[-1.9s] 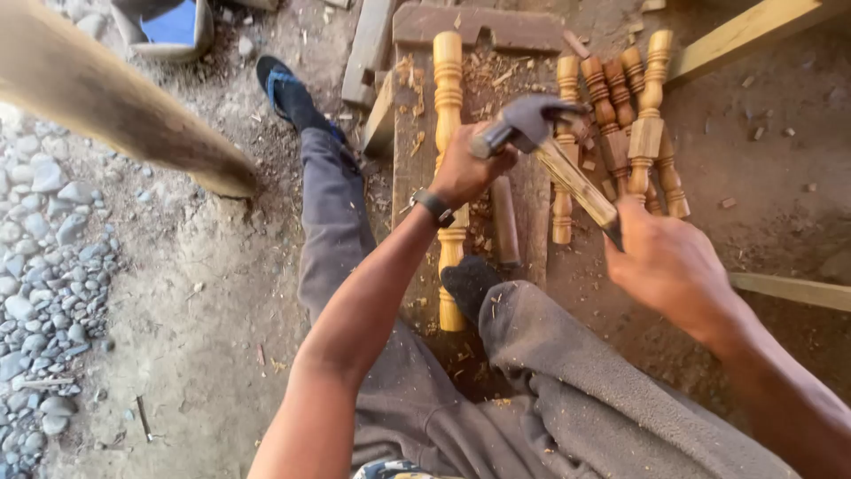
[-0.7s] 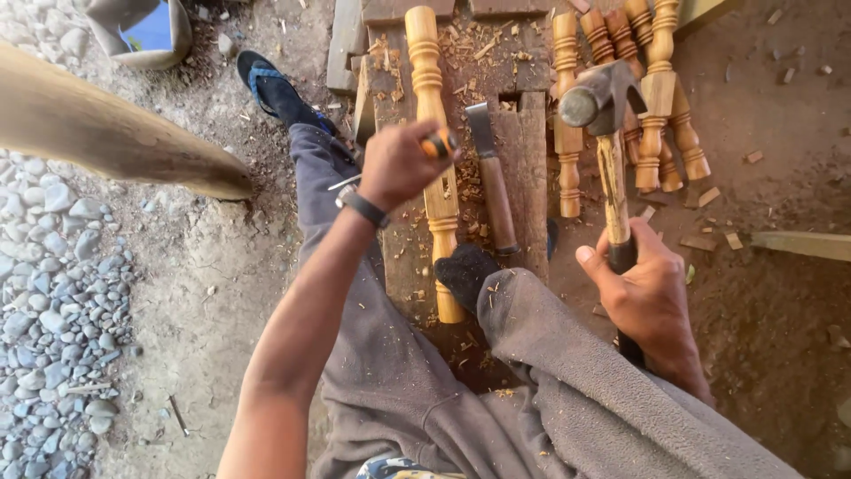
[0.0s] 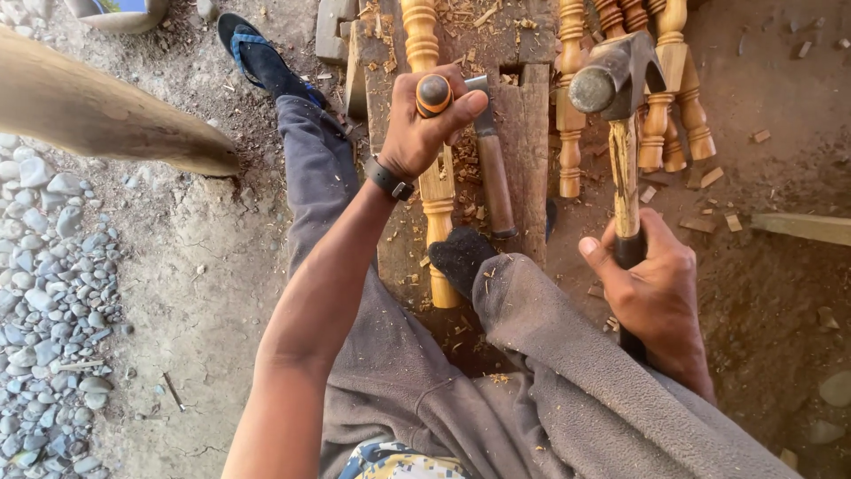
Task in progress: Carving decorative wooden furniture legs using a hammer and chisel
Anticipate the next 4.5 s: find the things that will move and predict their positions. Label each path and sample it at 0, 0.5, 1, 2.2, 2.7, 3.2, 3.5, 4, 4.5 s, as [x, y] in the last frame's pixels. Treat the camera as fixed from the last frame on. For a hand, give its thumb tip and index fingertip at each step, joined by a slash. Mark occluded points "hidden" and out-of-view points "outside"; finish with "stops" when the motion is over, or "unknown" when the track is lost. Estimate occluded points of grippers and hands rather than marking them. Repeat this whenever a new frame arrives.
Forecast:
claw hammer with wooden handle: [622, 144] [638, 124] [620, 94] outside [578, 134] [587, 125] [592, 120] [740, 189] [675, 164]
narrow chisel with orange and black handle: [433, 106] [454, 112] [460, 127] [459, 70] [452, 114] [459, 115] [469, 120] [513, 221] [460, 30]
left hand: [480, 104]/[462, 118] [493, 113]/[478, 122] [499, 139]/[479, 142] [491, 72]/[482, 72] [490, 129]/[482, 133] [498, 118]/[485, 127] [499, 127]/[485, 133] [545, 224]/[531, 212] [483, 16]/[485, 29]
right hand: [587, 248]/[608, 254] [600, 241]/[622, 250] [651, 198]/[648, 167] [739, 166]/[775, 164] [615, 228]/[633, 220] unknown

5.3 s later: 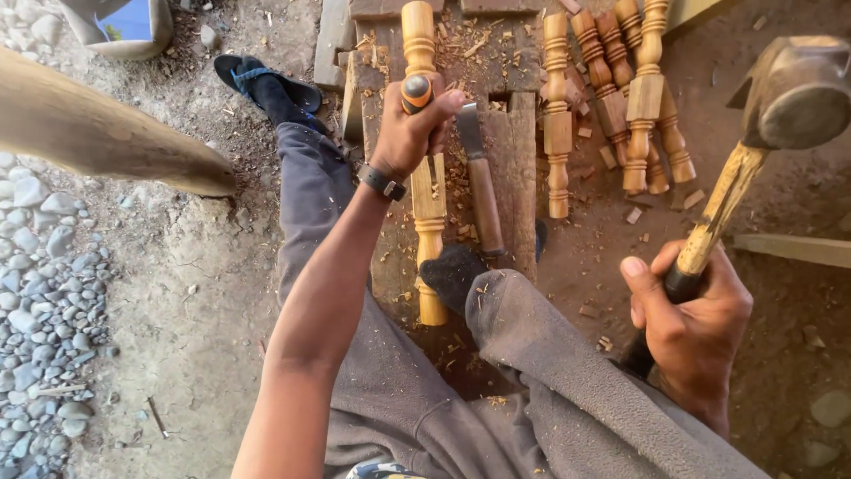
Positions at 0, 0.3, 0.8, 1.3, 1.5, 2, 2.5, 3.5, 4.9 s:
claw hammer with wooden handle: [731, 184] [716, 157] [542, 163] [564, 161] [588, 147] [567, 167] [574, 161] [800, 210] [827, 265]
narrow chisel with orange and black handle: [420, 113] [464, 147] [471, 186] [418, 88] [412, 89] [436, 116] [470, 120] [472, 136] [464, 119]
left hand: [458, 98]/[441, 114] [494, 149]/[475, 152] [494, 163]/[480, 156] [437, 33]/[436, 46] [438, 65]/[444, 78] [481, 108]/[459, 126] [504, 122]/[500, 119] [512, 137]/[490, 145] [499, 127]/[484, 136]
right hand: [631, 268]/[652, 274] [630, 259]/[651, 261] [594, 216]/[609, 205] [562, 249]/[578, 257] [571, 242]/[588, 247] [564, 248]/[581, 245] [568, 247]/[585, 248] [815, 178]/[800, 196] [756, 204]/[772, 215]

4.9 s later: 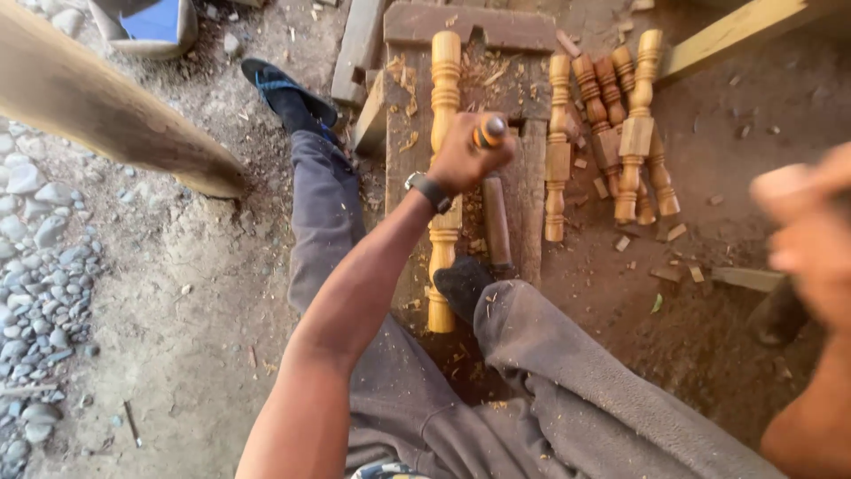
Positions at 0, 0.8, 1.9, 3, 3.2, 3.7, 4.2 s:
claw hammer with wooden handle: [804, 273] [704, 136] [769, 262] [598, 168] [597, 165] [530, 183] [529, 196]
narrow chisel with orange and black handle: [484, 138] [483, 112] [470, 117] [430, 101] [410, 147] [397, 195] [406, 202]
left hand: [516, 147]/[501, 155] [510, 105]/[500, 119] [501, 117]/[493, 122] [452, 48]/[435, 43] [444, 133]/[427, 126] [440, 189]/[415, 128] [454, 194]/[427, 141]
right hand: [743, 221]/[757, 230] [680, 217]/[703, 222] [747, 163]/[775, 155] [581, 247]/[597, 253] [574, 238]/[591, 242] [542, 248]/[551, 239] [530, 261]/[542, 264]

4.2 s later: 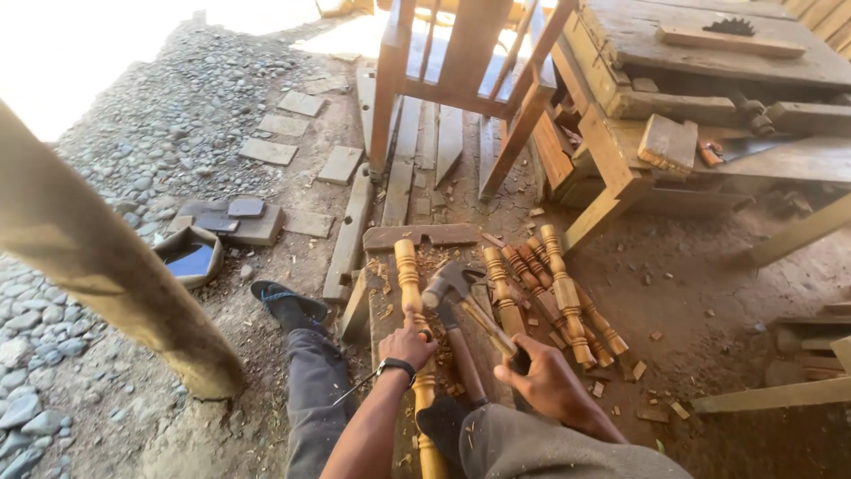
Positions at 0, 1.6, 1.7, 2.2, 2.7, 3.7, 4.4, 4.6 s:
claw hammer with wooden handle: [481, 317] [454, 313] [451, 311] [457, 324] [467, 318] [511, 323] stops
narrow chisel with orange and black handle: [396, 355] hidden hidden hidden hidden [413, 314] [426, 316] [417, 331]
right hand: [499, 369]/[508, 368] [484, 360]/[490, 350] [484, 359]/[491, 349] [484, 369]/[491, 359] [486, 375]/[494, 369] [521, 378]/[536, 378] [513, 376]/[526, 375] [514, 380]/[528, 379]

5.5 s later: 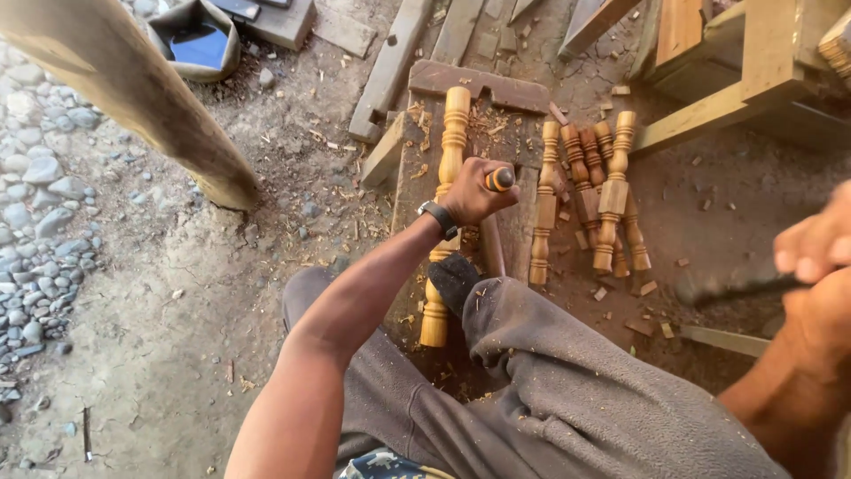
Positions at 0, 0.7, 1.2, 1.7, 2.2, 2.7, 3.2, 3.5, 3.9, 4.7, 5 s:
claw hammer with wooden handle: [785, 282] [767, 290] [593, 205] [545, 214] [759, 230] [583, 208] [637, 197] [633, 199] stops
narrow chisel with orange and black handle: [492, 184] [491, 186] [486, 173] [486, 191] [484, 193] [492, 210] [454, 146] [462, 134] [459, 137] [460, 145] [477, 143]
left hand: [517, 194]/[505, 199] [521, 198]/[504, 202] [511, 186]/[503, 191] [510, 203]/[505, 199] [506, 208]/[493, 209] [510, 196]/[502, 209] [473, 99]/[468, 112] [465, 111]/[460, 84] [480, 128]/[472, 123] [484, 131]/[475, 142] [508, 140]/[496, 149]
right hand: [809, 227]/[796, 255] [773, 236]/[789, 241] [613, 263]/[626, 263] [595, 253]/[606, 240] [731, 189]/[756, 190] [573, 272]/[586, 275] [596, 262]/[610, 268] stops

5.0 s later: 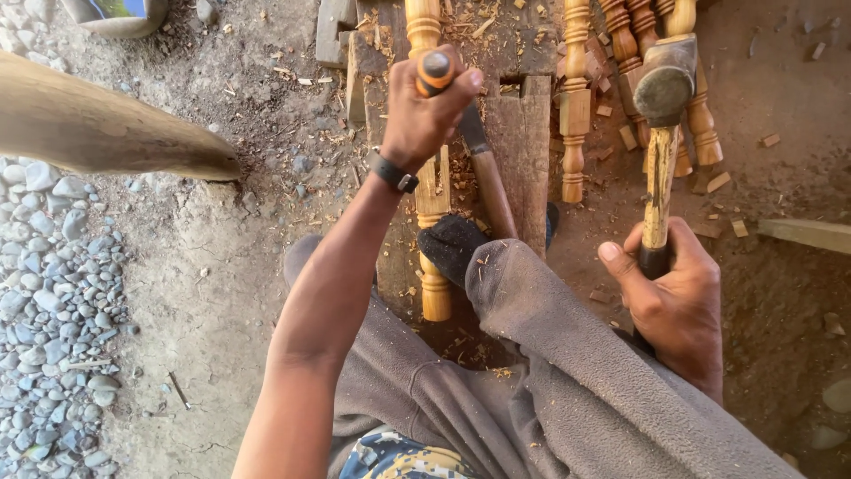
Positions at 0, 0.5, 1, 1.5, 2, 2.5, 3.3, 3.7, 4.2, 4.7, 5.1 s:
claw hammer with wooden handle: [661, 153] [661, 157] [588, 114] outside [774, 82] [581, 125] [598, 144] [622, 145] [687, 145] [691, 151] [695, 154]
narrow chisel with orange and black handle: [433, 87] [416, 93] [462, 109] [463, 103] [453, 123] [462, 133] [465, 156] [446, 251] [485, 254] [504, 234] [504, 222]
left hand: [477, 76]/[463, 89] [461, 84]/[449, 98] [503, 112]/[490, 120] [498, 118]/[482, 125] [488, 124]/[475, 131] [496, 141]/[482, 142] [498, 163]/[483, 163] [480, 236]/[460, 250] [530, 265]/[510, 253] [549, 258]/[542, 247] [547, 248]/[544, 229]
right hand: [608, 252]/[625, 260] [607, 254]/[627, 259] [604, 189]/[615, 169] outside [702, 202]/[727, 193] [600, 212]/[615, 192] [584, 225]/[609, 215] [584, 243]/[604, 253] [624, 238]/[644, 242] [631, 233]/[648, 233] [634, 236]/[652, 236]

